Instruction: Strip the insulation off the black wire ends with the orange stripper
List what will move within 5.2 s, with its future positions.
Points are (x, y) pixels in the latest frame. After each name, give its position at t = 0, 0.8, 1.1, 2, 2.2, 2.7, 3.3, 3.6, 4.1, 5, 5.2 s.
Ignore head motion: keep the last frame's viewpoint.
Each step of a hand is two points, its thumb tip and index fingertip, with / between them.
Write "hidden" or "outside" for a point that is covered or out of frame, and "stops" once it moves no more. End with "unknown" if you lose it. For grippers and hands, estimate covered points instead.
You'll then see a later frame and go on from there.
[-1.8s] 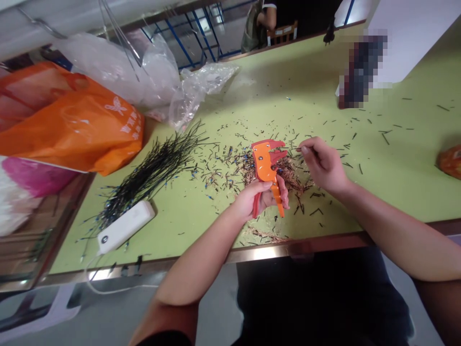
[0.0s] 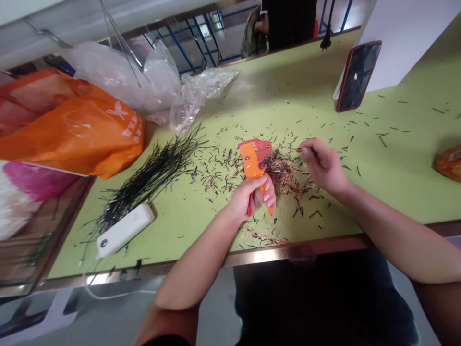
orange wire stripper: (253, 165) (265, 171) (259, 167) (263, 168) (262, 167) (247, 163) (269, 176) (267, 175) (268, 178) (260, 168) (264, 169)
thin black wire: (298, 150) (291, 156) (296, 151) (295, 152) (297, 152) (300, 149) (281, 176) (279, 176) (280, 179) (286, 156) (288, 154)
left hand: (268, 176)/(266, 189) (276, 184)/(277, 195) (270, 181)/(271, 191) (273, 182)/(272, 194) (273, 184)/(276, 196) (255, 172)/(261, 183) (272, 194)/(285, 204) (276, 193)/(282, 205) (282, 194)/(277, 209) (268, 180)/(272, 190) (273, 183)/(276, 191)
right hand: (303, 149)/(299, 155) (298, 154)/(296, 160) (300, 152)/(298, 158) (302, 151)/(298, 158) (302, 151)/(298, 159) (304, 147)/(300, 154) (283, 174)/(278, 179) (282, 174)/(277, 180) (280, 176)/(273, 179) (294, 157)/(289, 159) (295, 158)/(291, 155)

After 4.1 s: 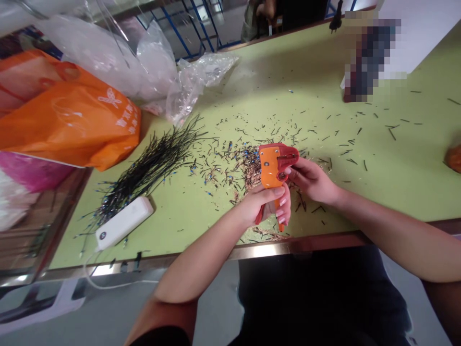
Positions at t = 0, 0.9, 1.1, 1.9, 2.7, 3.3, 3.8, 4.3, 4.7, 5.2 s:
orange wire stripper: (271, 172) (262, 161) (266, 163) (268, 165) (270, 167) (271, 169) (273, 169) (227, 147) (267, 166) (271, 170)
thin black wire: (283, 173) (290, 148) (292, 147) (287, 150) (288, 154) (294, 155) (296, 154) (329, 120) (284, 162) (283, 170)
left hand: (286, 189)/(279, 204) (271, 174)/(275, 184) (275, 177)/(278, 185) (276, 180)/(279, 188) (281, 184)/(280, 190) (287, 184)/(274, 199) (290, 181)/(275, 197) (236, 152)/(240, 169) (272, 180)/(280, 191) (276, 187)/(285, 197)
right hand: (284, 170)/(276, 173) (299, 150)/(293, 152) (299, 151)/(295, 148) (300, 152)/(293, 153) (297, 157)/(296, 155) (295, 160)/(301, 156) (297, 156)/(304, 154) (331, 121)/(335, 125) (292, 159)/(289, 160) (285, 168)/(281, 169)

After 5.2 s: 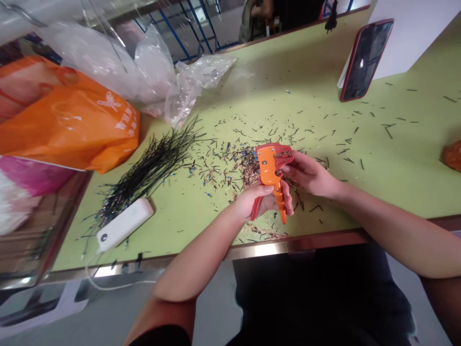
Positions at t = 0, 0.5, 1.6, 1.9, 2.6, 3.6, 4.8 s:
orange wire stripper: (269, 170) (269, 171) (268, 170) (258, 162) (267, 167) (269, 170) (265, 167)
thin black wire: (280, 170) (280, 171) (281, 161) (281, 159) (284, 151) (292, 155) (280, 167)
left hand: (273, 186)/(282, 196) (273, 187)/(282, 195) (285, 182)/(272, 199) (271, 172)/(270, 185) (275, 181)/(282, 187) (288, 184)/(275, 198) (269, 180)/(291, 186)
right hand: (282, 168)/(279, 169) (281, 169)/(276, 170) (280, 170)/(272, 165) (284, 159)/(283, 160) (291, 151)/(292, 152) (293, 153)/(297, 155) (285, 166)/(286, 167)

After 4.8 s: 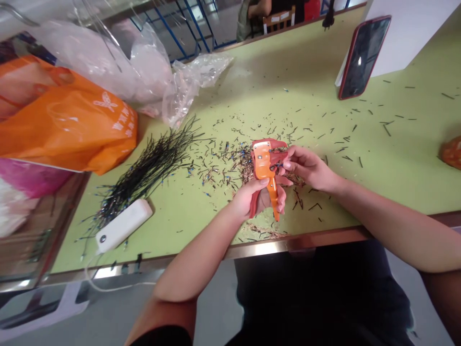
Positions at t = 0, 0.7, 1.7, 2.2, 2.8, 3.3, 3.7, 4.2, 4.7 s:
left hand: (268, 179)/(289, 185) (276, 186)/(289, 191) (279, 177)/(279, 197) (269, 176)/(281, 178) (270, 181)/(283, 183) (272, 189)/(281, 194) (275, 190)/(284, 194) (283, 188)/(276, 200) (285, 181)/(270, 196)
right hand: (284, 165)/(284, 166) (281, 169)/(280, 171) (279, 168)/(273, 167) (285, 160)/(284, 160) (282, 163)/(283, 164) (279, 168)/(277, 170) (279, 170)/(275, 170) (277, 172)/(273, 173) (276, 168)/(274, 168)

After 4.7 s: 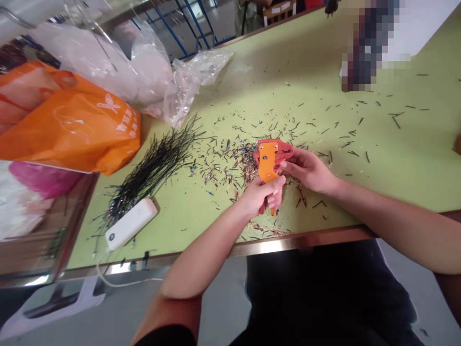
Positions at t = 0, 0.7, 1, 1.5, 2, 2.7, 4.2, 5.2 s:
orange wire stripper: (267, 166) (253, 154) (264, 156) (263, 163) (266, 167) (267, 169) (267, 166) (277, 147)
thin black wire: hidden (285, 156) (286, 157) (280, 160) (278, 167) (278, 173) hidden hidden
left hand: (287, 179)/(273, 194) (262, 169)/(267, 162) (254, 172)/(255, 147) (273, 183)/(286, 181) (276, 184)/(285, 189) (276, 183)/(282, 196) (280, 175)/(273, 195) (272, 167)/(260, 139)
right hand: (278, 166)/(276, 165) (285, 156)/(288, 154) (285, 158)/(287, 157) (284, 160)/(287, 158) (281, 169)/(284, 167) (278, 173)/(277, 174) (279, 167)/(277, 168) (285, 141)/(276, 145)

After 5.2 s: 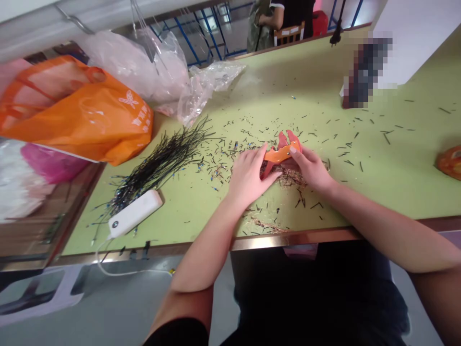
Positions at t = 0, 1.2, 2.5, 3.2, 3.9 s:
orange wire stripper: (282, 152) (285, 154) (288, 167) (288, 167) (282, 159)
left hand: (276, 169)/(267, 143) (284, 180)/(283, 161) (271, 169)/(280, 152) (269, 172)/(280, 152) (267, 171)/(272, 148)
right hand: (289, 147)/(280, 149) (294, 149)/(286, 152) (294, 166)/(288, 160) (291, 166)/(287, 162) unknown

